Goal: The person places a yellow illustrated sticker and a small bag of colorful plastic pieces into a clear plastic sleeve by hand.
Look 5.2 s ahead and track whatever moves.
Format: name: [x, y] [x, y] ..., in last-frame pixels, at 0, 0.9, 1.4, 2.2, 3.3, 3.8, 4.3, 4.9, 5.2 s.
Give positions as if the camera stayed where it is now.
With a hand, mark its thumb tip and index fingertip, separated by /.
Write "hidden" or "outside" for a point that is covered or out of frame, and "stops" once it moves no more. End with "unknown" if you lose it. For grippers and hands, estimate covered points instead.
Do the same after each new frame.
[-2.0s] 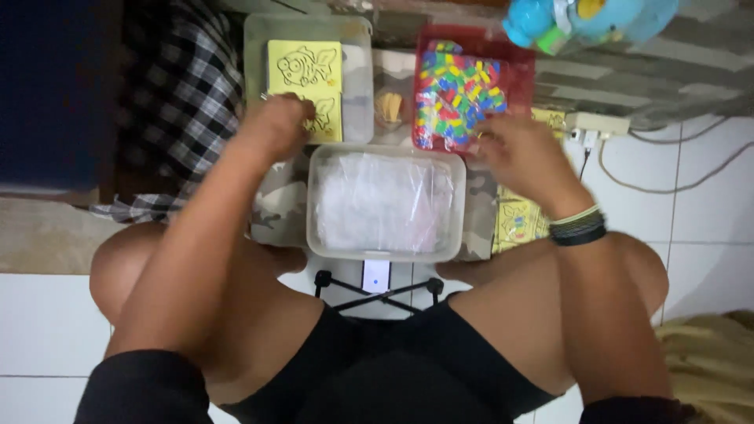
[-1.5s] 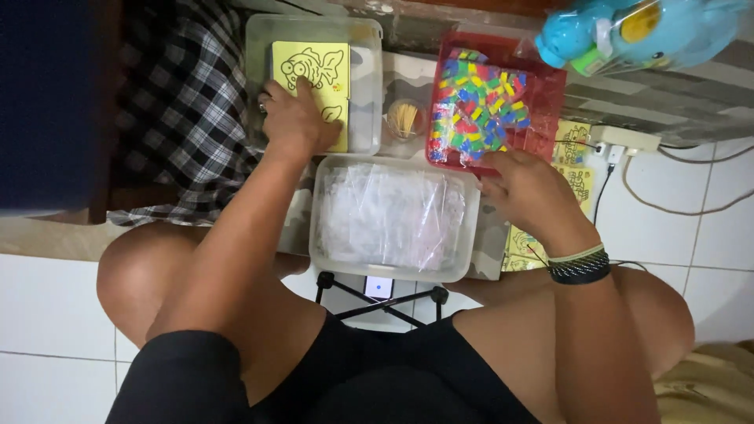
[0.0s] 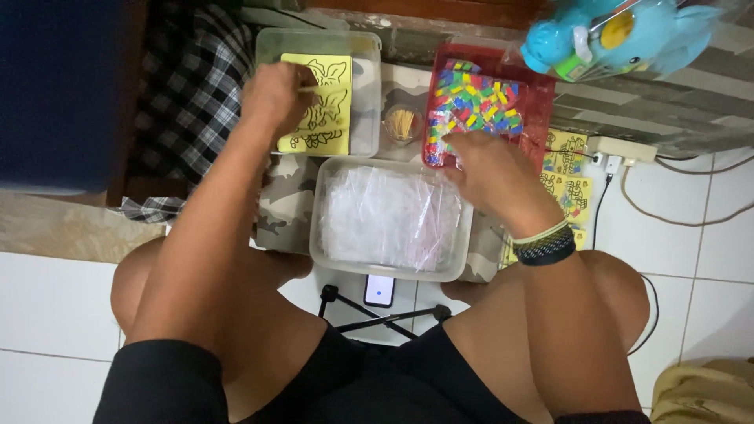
yellow fish sticker card: [316, 108] [407, 101] [416, 102] [319, 66] [323, 128] [321, 128] [318, 136] stops
left hand: [309, 101]/[310, 84] [380, 92]/[379, 83] [389, 112]/[391, 59] [287, 80]/[290, 56] [307, 132]/[307, 102] [309, 122]/[314, 104] [307, 128]/[308, 107] [300, 131]/[309, 110] [299, 124]/[312, 107]
right hand: [450, 169]/[449, 144] [443, 100]/[446, 96] [453, 105]/[458, 104] [500, 143]/[502, 132] [474, 156]/[481, 120] [479, 151]/[480, 128] [483, 125]/[477, 108] [460, 117]/[462, 93] [469, 128]/[471, 108]

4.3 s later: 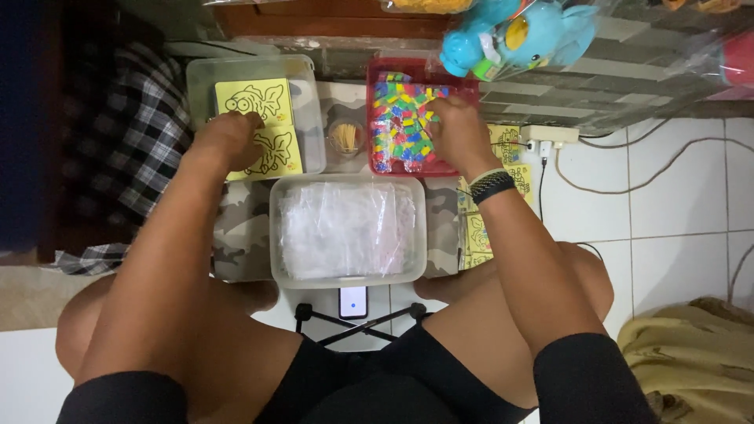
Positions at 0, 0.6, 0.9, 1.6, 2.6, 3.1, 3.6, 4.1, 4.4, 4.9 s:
left hand: [259, 146]/[258, 125] [252, 149]/[259, 128] [250, 142]/[262, 124] [256, 137]/[266, 108] [268, 127]/[268, 83] [269, 118]/[268, 85] [262, 114]/[266, 84] [264, 150]/[252, 139] [290, 184]/[308, 161] [304, 175]/[323, 173]
right hand: [430, 128]/[422, 112] [407, 123]/[407, 100] [417, 132]/[417, 113] [413, 114]/[415, 104] [402, 107]/[399, 92] [286, 150]/[295, 122] [292, 164]/[289, 130] [435, 163]/[438, 141] [483, 145]/[496, 145] [473, 147]/[482, 130]

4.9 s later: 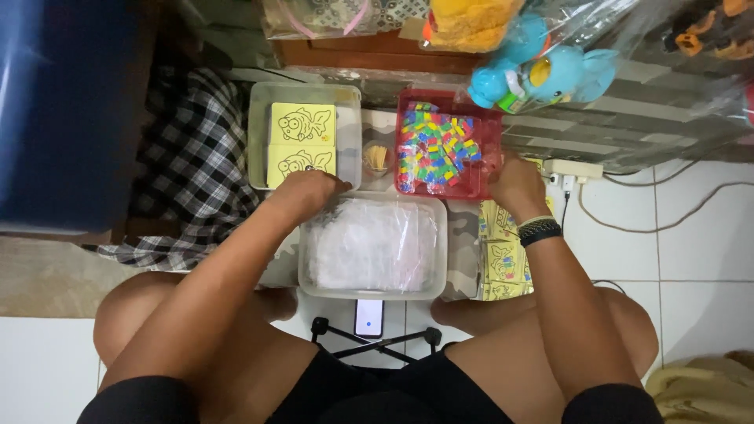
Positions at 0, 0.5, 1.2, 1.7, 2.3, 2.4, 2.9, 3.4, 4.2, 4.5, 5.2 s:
yellow fish sticker card: [302, 161] [302, 161] [315, 112] [423, 114] [468, 107] [473, 97] [481, 100] [451, 130] [440, 144] [415, 152] [473, 111]
clear plastic sleeve: hidden hidden hidden hidden hidden hidden [367, 228] [387, 189] [401, 180] [414, 128] [463, 104]
clear plastic sleeve: hidden hidden hidden hidden hidden hidden hidden [372, 194] [308, 122] stops
left hand: [331, 194]/[348, 193] [340, 168]/[296, 131] [334, 120]/[315, 85] [351, 133]/[334, 104] [331, 185]/[328, 182] [349, 222]/[355, 211] [355, 226]/[353, 224] [344, 204]/[342, 204] [369, 216]/[375, 213] [384, 181]/[393, 177] [329, 133]/[336, 126]
right hand: [491, 176]/[500, 162] [448, 168]/[457, 147] [425, 163]/[426, 132] [448, 118]/[447, 114] [490, 109]/[490, 101] [492, 104]/[496, 101] [496, 103]/[503, 97] [473, 135]/[458, 131] [447, 137]/[449, 147] [429, 147]/[429, 142] [486, 106]/[484, 108]

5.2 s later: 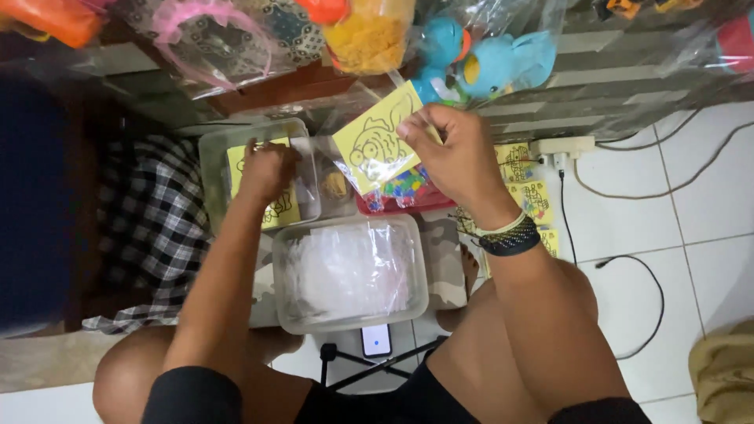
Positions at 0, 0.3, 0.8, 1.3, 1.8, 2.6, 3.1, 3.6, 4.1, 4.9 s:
yellow fish sticker card: [381, 138] [385, 140] [381, 145] [369, 183] [319, 197] [395, 111] [299, 173] [314, 200] [327, 193] [376, 93]
clear plastic sleeve: [379, 130] [375, 141] [375, 142] [371, 166] [308, 190] [293, 194] [335, 176] [310, 185] [318, 180] [296, 191]
clear plastic sleeve: [269, 163] [276, 180] [360, 270] hidden hidden hidden hidden hidden hidden hidden
left hand: [292, 169]/[297, 161] [267, 184]/[279, 176] [367, 277]/[368, 272] [311, 206]/[291, 169] [295, 194]/[304, 179] [284, 170]/[281, 159] [340, 219]/[303, 150] [313, 191]/[300, 154] [304, 205]/[303, 179] [296, 181]/[290, 168]
right hand: [402, 126]/[401, 128] [406, 130]/[410, 136] [402, 133]/[400, 135] [388, 173]/[384, 169] [323, 183]/[327, 179] [420, 118]/[435, 65] [333, 178]/[327, 176] [329, 194]/[326, 197] [333, 182]/[333, 187] [406, 101]/[420, 53]

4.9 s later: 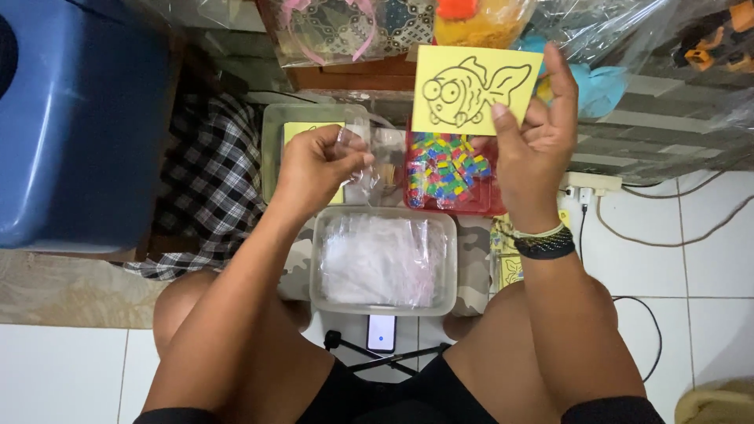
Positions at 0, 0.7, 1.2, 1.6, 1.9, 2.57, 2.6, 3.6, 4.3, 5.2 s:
yellow fish sticker card: [475, 91] [407, 193] [402, 197] [479, 104] [449, 121] [421, 154] [421, 153] [374, 204] [339, 140] [341, 156]
clear plastic sleeve: [363, 171] [405, 150] [384, 180] [372, 156] [389, 176] [408, 176] [407, 176] [383, 178] [339, 113] [343, 127]
left hand: [365, 161]/[362, 148] [405, 195]/[413, 146] [380, 196]/[387, 180] [356, 167]/[359, 158] [376, 183]/[382, 168] [376, 185]/[382, 176] [376, 186]/[383, 176] [384, 188]/[391, 164] [324, 138]/[327, 111] [332, 150]/[330, 134]
right hand: [501, 102]/[530, 60] [407, 153]/[405, 163] [403, 177]/[402, 175] [502, 118]/[525, 76] [482, 124]/[491, 112] [451, 145]/[449, 126] [450, 144]/[448, 126] [397, 177]/[398, 170] [426, 194]/[433, 162] [457, 164]/[456, 162]

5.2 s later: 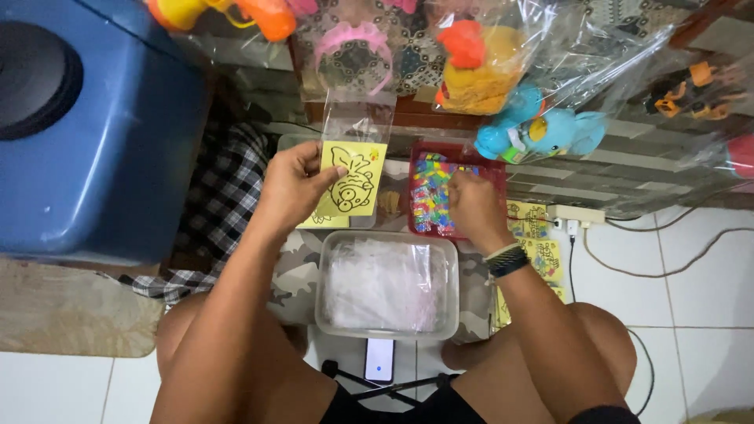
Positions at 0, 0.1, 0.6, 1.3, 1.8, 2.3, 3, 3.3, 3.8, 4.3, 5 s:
yellow fish sticker card: [351, 179] [355, 183] [382, 212] [379, 214] [347, 159] [343, 168] [343, 167] [346, 169] [355, 185] [372, 205] [379, 195]
clear plastic sleeve: [355, 153] [361, 158] [394, 194] [392, 196] [352, 141] [351, 142] [348, 140] [351, 142] [367, 168] [387, 185] [387, 173]
small bag of colorful pieces: [448, 188] [453, 182] [435, 163] [400, 196] [368, 155] [366, 162] [364, 161] [367, 162] [374, 183] [390, 205] [403, 195]
thin wooden stick: hidden hidden hidden hidden hidden hidden hidden hidden [427, 155] [408, 176] [409, 192]
left hand: [344, 174]/[342, 159] [347, 179]/[345, 168] [368, 213]/[370, 204] [369, 215]/[373, 203] [335, 151]/[339, 136] [333, 158]/[334, 142] [331, 156]/[333, 142] [332, 159]/[334, 146] [346, 178]/[348, 164] [360, 199]/[366, 189] [369, 188]/[376, 170]
right hand: [453, 192]/[452, 190] [457, 180]/[456, 176] [448, 167]/[451, 164] [404, 187]/[405, 179] [408, 200]/[409, 186] [400, 219]/[400, 211] [395, 206]/[396, 202] [401, 194]/[398, 193] [447, 148]/[450, 152] [414, 162]/[418, 165] [413, 163]/[412, 157]

